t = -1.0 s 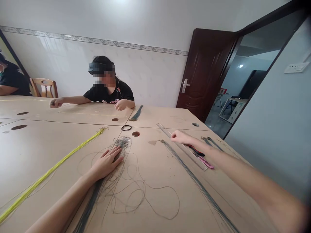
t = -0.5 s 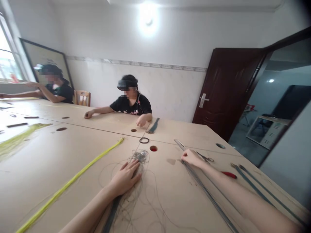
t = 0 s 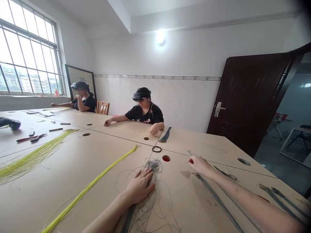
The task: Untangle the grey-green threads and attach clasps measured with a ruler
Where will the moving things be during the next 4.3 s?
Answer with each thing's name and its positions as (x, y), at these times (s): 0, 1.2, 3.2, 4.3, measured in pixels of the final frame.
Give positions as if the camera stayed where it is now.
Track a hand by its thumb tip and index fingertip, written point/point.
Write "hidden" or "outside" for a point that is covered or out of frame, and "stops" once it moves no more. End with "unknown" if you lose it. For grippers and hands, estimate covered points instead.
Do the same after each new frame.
right hand: (191, 163)/(189, 165) (147, 156)/(149, 156) unknown

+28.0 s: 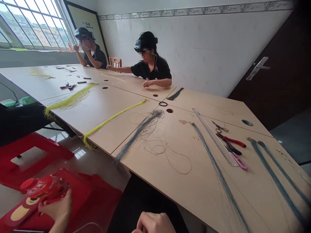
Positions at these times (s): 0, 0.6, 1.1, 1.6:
left hand: (79, 182)/(59, 188) (141, 104)/(143, 103) (157, 117)/(159, 114) (157, 120)/(159, 117)

